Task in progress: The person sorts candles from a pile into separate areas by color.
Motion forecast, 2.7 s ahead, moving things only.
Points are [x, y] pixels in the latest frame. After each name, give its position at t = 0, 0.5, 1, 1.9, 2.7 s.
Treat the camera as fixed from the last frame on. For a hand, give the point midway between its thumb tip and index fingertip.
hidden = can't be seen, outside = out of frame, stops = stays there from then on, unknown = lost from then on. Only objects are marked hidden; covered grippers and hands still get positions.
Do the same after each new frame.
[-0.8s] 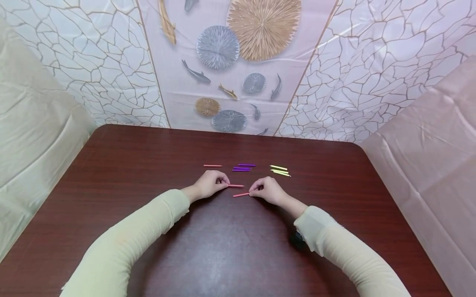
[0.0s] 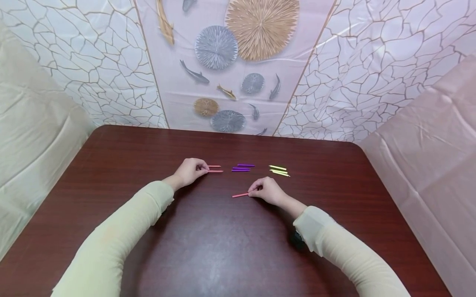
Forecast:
red candle: [240, 196] [241, 195] [241, 195] [228, 179] [213, 173]
left hand: [213, 171] [211, 169] [211, 169] [198, 166] [189, 168]
right hand: [253, 193] [253, 193] [253, 193] [241, 178] [225, 170]

